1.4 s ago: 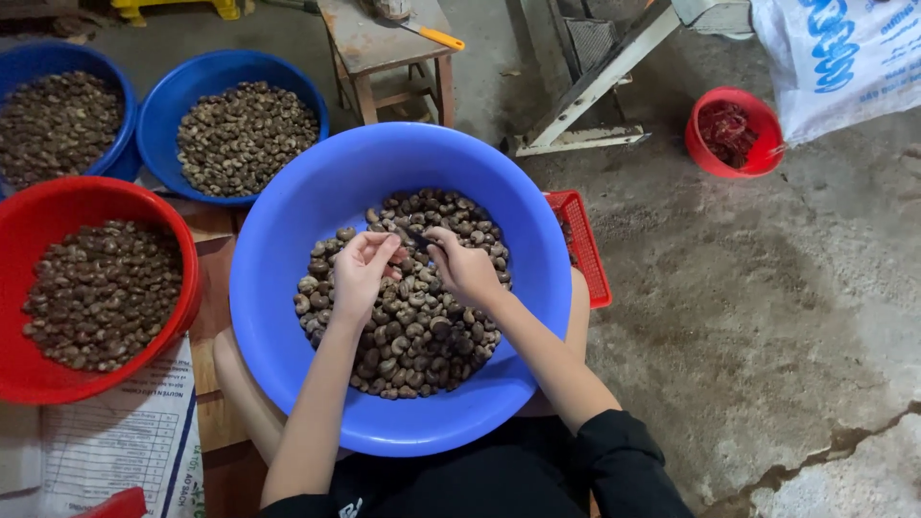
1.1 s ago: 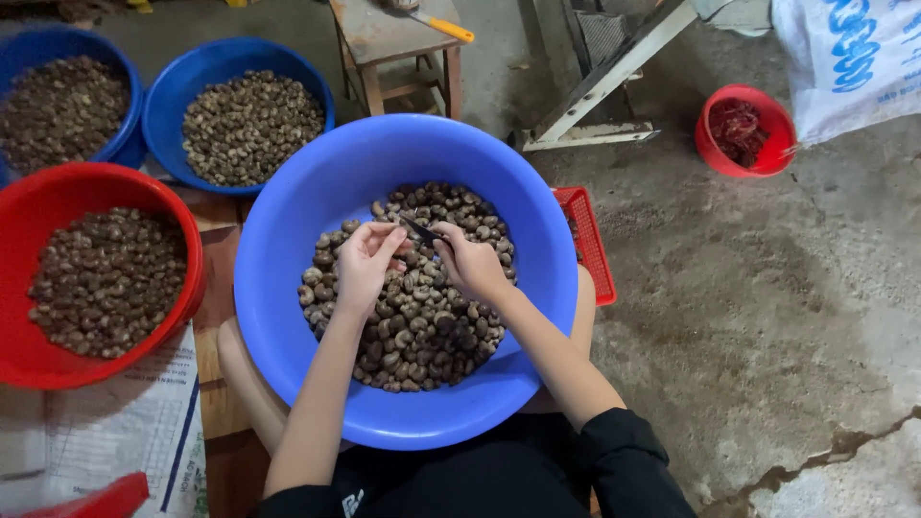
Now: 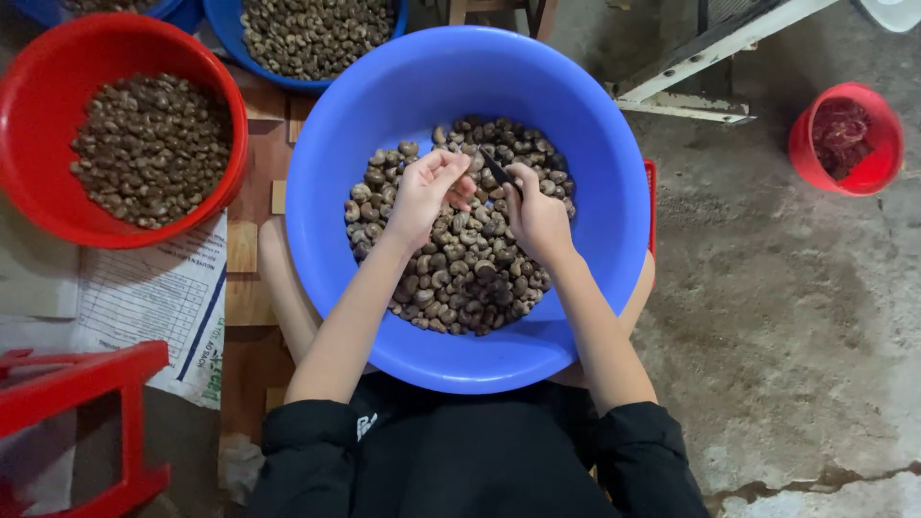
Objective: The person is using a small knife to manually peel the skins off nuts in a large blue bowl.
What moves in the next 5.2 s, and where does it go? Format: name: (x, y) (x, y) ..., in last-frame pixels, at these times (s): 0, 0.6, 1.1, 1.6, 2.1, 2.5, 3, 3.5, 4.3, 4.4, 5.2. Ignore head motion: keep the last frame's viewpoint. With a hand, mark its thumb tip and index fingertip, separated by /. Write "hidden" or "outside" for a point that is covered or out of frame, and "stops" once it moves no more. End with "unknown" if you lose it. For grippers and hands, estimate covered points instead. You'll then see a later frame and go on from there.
small dark knife: (499, 173) (500, 173) (528, 165) (573, 152) (628, 136) (503, 153) (494, 160) (511, 153) (495, 161) (494, 162) (507, 162)
brown cashew nut: (471, 160) (466, 157) (507, 191) hidden hidden hidden hidden hidden hidden hidden hidden
left hand: (467, 161)/(473, 168) (462, 155)/(468, 168) (520, 209)/(517, 192) (455, 193)/(452, 178) (459, 210)/(454, 194) (469, 178)/(467, 172) (472, 157)/(469, 144) (474, 158)/(470, 147) (469, 156)/(470, 151) (466, 152)/(468, 146) (473, 155)/(467, 139)
right hand: (508, 188)/(511, 169) (508, 190)/(512, 174) (513, 180)/(523, 159) (728, 215)/(709, 228) (636, 128)/(625, 118) (505, 166)/(512, 148) (499, 173)/(504, 159) (511, 162)/(518, 151) (504, 170)/(505, 157) (501, 171)/(504, 157) (506, 171)/(514, 155)

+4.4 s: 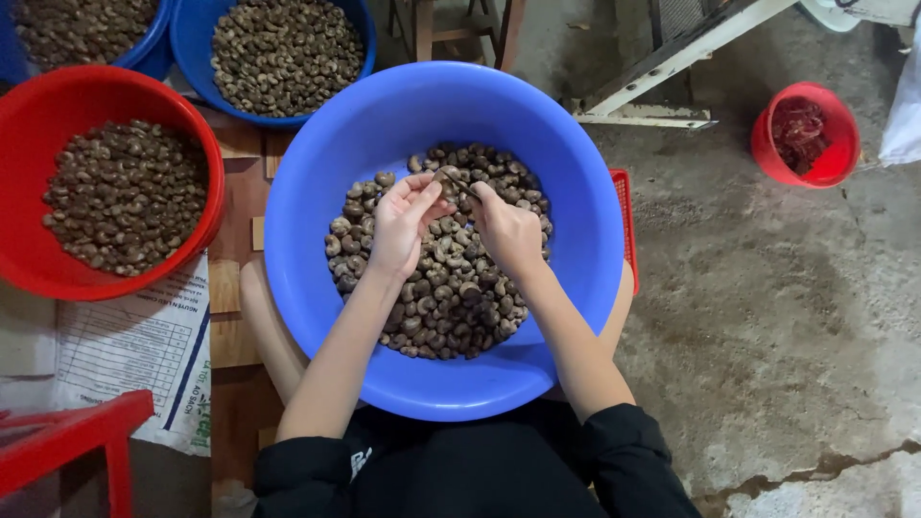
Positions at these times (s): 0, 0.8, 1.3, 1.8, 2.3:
small dark knife: (466, 191) (480, 190) (485, 177) (495, 176) (465, 183)
brown cashew nut: (440, 178) (447, 178) (463, 200) (468, 197) (434, 179)
left hand: (438, 185)/(440, 179) (445, 188)/(438, 172) (468, 211)/(465, 188) (466, 205)/(468, 194) (434, 186)/(430, 175)

